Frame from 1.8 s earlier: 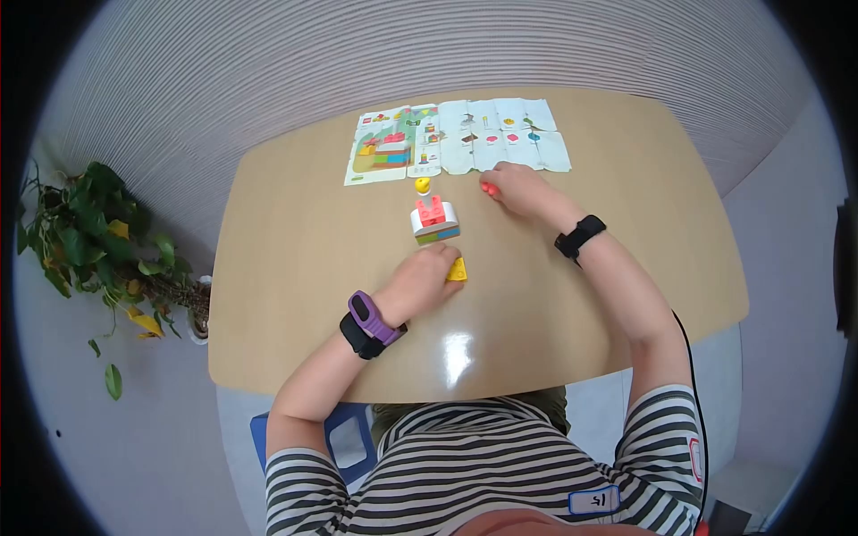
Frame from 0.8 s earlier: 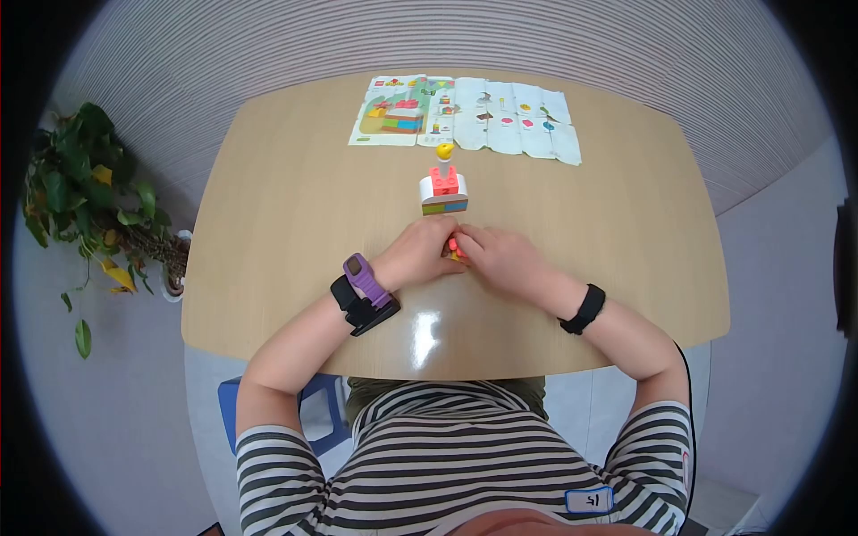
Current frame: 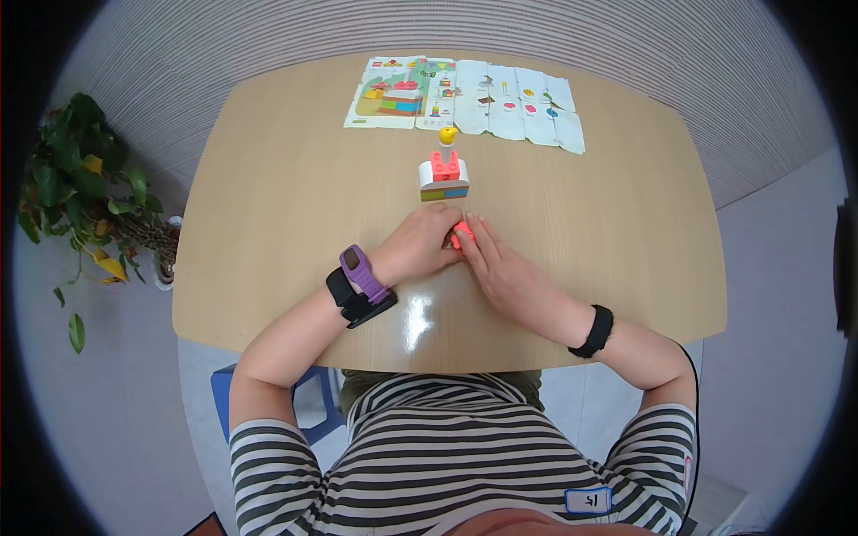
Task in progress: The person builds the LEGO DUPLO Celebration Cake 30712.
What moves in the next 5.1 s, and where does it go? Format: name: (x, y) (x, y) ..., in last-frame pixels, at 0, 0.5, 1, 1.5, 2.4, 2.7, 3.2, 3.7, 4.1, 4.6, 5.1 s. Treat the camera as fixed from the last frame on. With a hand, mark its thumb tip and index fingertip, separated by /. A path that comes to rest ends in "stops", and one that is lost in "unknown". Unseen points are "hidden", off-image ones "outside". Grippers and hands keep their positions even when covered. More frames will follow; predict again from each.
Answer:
coral pink flower piece: (461, 233) (465, 234) (381, 216) (401, 181) stops
yellow square brick: hidden hidden (389, 229) (405, 192) stops
DUPLO cake with candle: (444, 177) (444, 177) (444, 177) (477, 165) (480, 172) stops
left hand: (463, 250)/(455, 230) (466, 254)/(460, 227) (383, 232)/(383, 203) (401, 195)/(397, 174) (384, 234)/(383, 179) (389, 264)/(379, 224) (391, 277)/(385, 239) (395, 276)/(385, 241) (394, 280)/(383, 248) (392, 283)/(384, 246) (501, 381)/(539, 338)
right hand: (489, 271)/(468, 232) (487, 271)/(466, 229) (498, 223)/(484, 180) (481, 188)/(484, 161) (573, 406)/(569, 400) (533, 424)/(538, 423) (524, 423)/(531, 419) (526, 412)/(533, 404) (524, 412)/(534, 406) (561, 439)/(558, 420) (537, 439)/(509, 420)

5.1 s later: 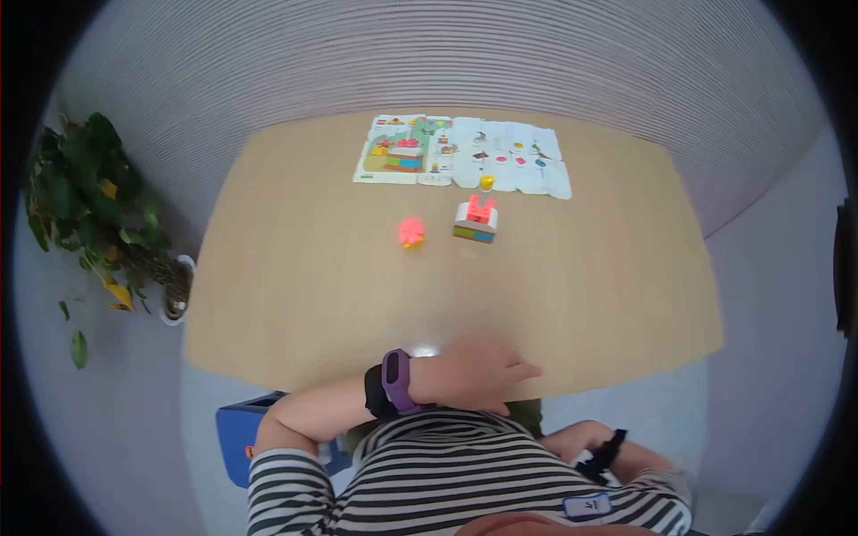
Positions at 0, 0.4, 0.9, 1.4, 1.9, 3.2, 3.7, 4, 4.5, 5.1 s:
left hand: (502, 404)/(535, 364) (508, 370)/(525, 346) (497, 406)/(518, 381) (492, 403)/(526, 374) (490, 426)/(510, 398) (526, 376)/(573, 353) (467, 369)/(485, 340) (411, 246)/(404, 215) (422, 261)/(428, 231) (364, 402)/(359, 381)
right hand: (540, 465)/(513, 450) (505, 455)/(482, 450) (498, 444)/(491, 448) (496, 453)/(488, 454) (505, 466)/(489, 460) (511, 425)/(511, 422) (510, 438)/(506, 424) (508, 442)/(502, 428) (542, 383)/(532, 367) (323, 417)/(287, 419)

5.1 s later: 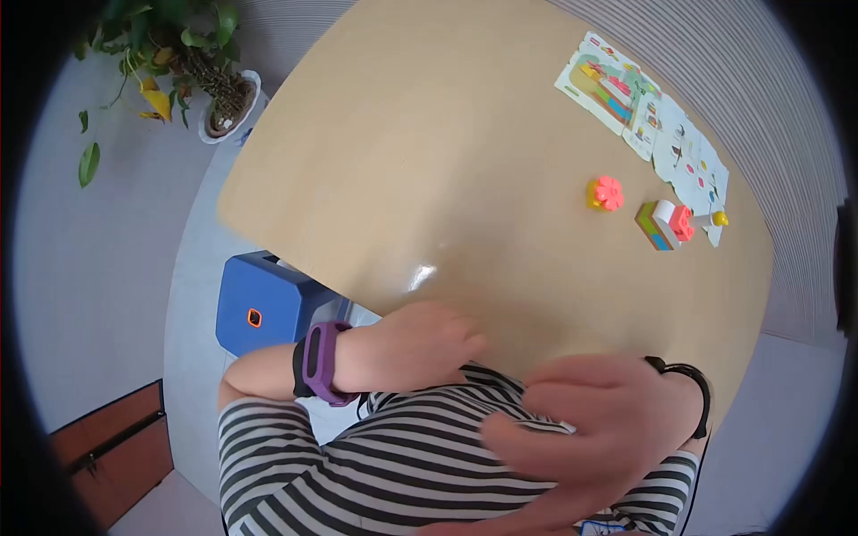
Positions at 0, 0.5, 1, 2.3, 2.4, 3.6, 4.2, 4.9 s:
left hand: (460, 378)/(467, 351) (453, 364)/(444, 338) (475, 372)/(476, 343) (625, 240)/(641, 190) (598, 231)/(619, 182) (563, 252)/(597, 186) (472, 351)/(483, 294) (478, 346)/(484, 304)
right hand: (489, 480)/(448, 499) (492, 486)/(451, 506) (581, 436)/(553, 421) (616, 415)/(622, 414) stops

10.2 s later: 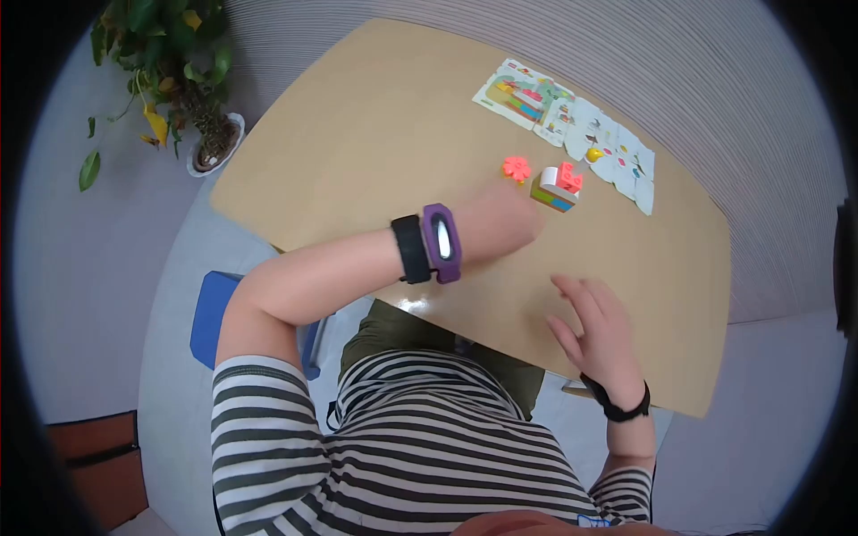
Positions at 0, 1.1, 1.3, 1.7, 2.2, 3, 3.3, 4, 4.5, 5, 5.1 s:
left hand: (514, 233)/(513, 228) (388, 297)/(432, 262) (391, 293)/(430, 259) (389, 295)/(426, 256) (435, 273)/(453, 208) (540, 194)/(552, 159) (552, 196)/(545, 174) (539, 194)/(534, 169) (428, 263)/(441, 205) (424, 286)/(430, 221) unknown
right hand: (552, 318)/(560, 283) (596, 382)/(609, 355) (600, 378)/(611, 353) (599, 374)/(611, 353) (602, 371)/(610, 353) (603, 369)/(610, 353) (601, 370)/(607, 352) (602, 387)/(603, 351) (597, 373)/(605, 341) stops

